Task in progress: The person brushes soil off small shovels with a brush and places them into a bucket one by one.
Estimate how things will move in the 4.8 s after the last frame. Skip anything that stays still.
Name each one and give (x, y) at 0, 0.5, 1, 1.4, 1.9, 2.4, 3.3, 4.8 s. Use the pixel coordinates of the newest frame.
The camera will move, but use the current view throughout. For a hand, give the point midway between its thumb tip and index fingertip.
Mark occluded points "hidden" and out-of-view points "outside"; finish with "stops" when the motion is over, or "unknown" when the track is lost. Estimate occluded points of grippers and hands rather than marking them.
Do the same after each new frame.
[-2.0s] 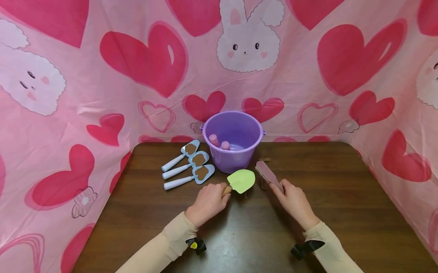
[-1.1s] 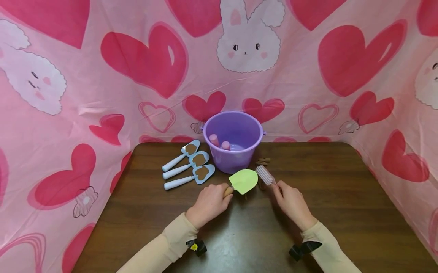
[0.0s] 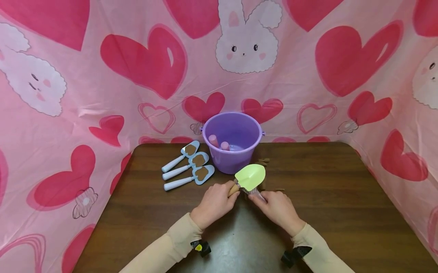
pink scrub brush: (257, 195) (268, 187) (268, 187) (268, 188) (269, 188) (269, 182) (266, 188) (266, 190)
right hand: (259, 204) (270, 198) (269, 198) (270, 198) (269, 197) (272, 194) (268, 198) (269, 200)

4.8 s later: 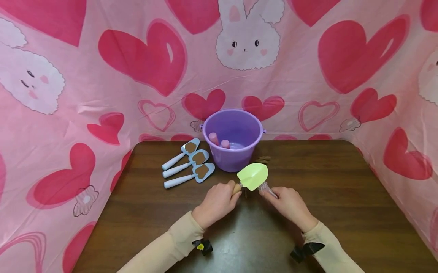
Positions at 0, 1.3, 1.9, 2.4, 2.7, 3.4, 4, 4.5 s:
green shovel with wooden handle: (250, 178) (250, 178) (250, 177) (237, 146) (237, 140) hidden hidden hidden
pink scrub brush: (266, 189) (267, 189) (276, 176) (272, 180) (267, 185) (265, 188) stops
left hand: (238, 196) (238, 196) (233, 193) (223, 167) (226, 154) (232, 142) (221, 149) (192, 172)
right hand: (269, 199) (267, 198) (281, 191) (278, 196) (275, 197) stops

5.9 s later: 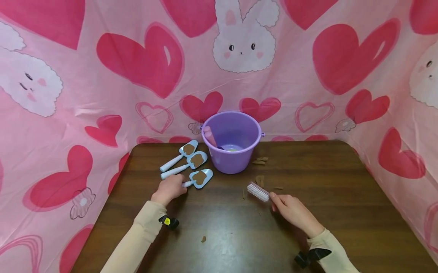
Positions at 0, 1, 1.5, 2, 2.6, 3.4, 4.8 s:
pink scrub brush: (261, 194) (252, 188) (249, 188) (252, 184) (250, 183) (248, 184) (252, 180)
light blue shovel with white handle: (194, 181) (235, 189) (236, 188) (236, 183) stops
left hand: (184, 189) (223, 198) (230, 197) stops
right hand: (272, 204) (263, 200) (258, 202) (260, 198) (259, 199) (259, 199) (262, 194)

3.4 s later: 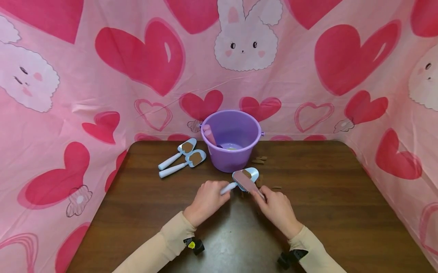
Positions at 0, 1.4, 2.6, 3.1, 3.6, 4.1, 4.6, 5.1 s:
pink scrub brush: (247, 183) (252, 179) (252, 178) (261, 177) (257, 176) (255, 177) (261, 177) (256, 180)
right hand: (259, 198) (261, 194) (263, 193) (270, 192) (266, 193) (265, 192) (270, 192) (265, 196)

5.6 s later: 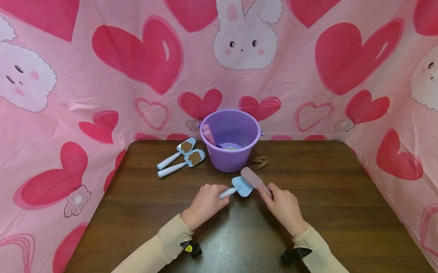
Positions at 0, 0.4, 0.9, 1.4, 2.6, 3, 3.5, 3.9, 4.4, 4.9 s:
pink scrub brush: (255, 180) (255, 181) (248, 184) (261, 174) (260, 191) (266, 188) (264, 188) (265, 188) (262, 189) (259, 191)
light blue shovel with white handle: (239, 187) (239, 186) (239, 186) (241, 184) (245, 180) stops

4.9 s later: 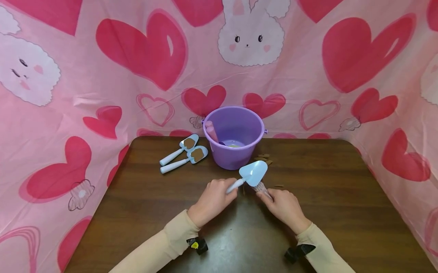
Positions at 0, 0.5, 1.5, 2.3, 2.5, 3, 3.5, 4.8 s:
pink scrub brush: (262, 190) (270, 183) (271, 178) (270, 181) (263, 192) (272, 181) (269, 184) (280, 177)
light blue shovel with white handle: (248, 177) (248, 178) (246, 180) (245, 179) (248, 180) (248, 180) (249, 178) (226, 134)
left hand: (237, 190) (234, 193) (234, 193) (233, 192) (236, 191) (237, 193) (236, 192) (215, 139)
right hand: (266, 200) (271, 194) (274, 194) (274, 195) (266, 203) (274, 195) (273, 196) (285, 194)

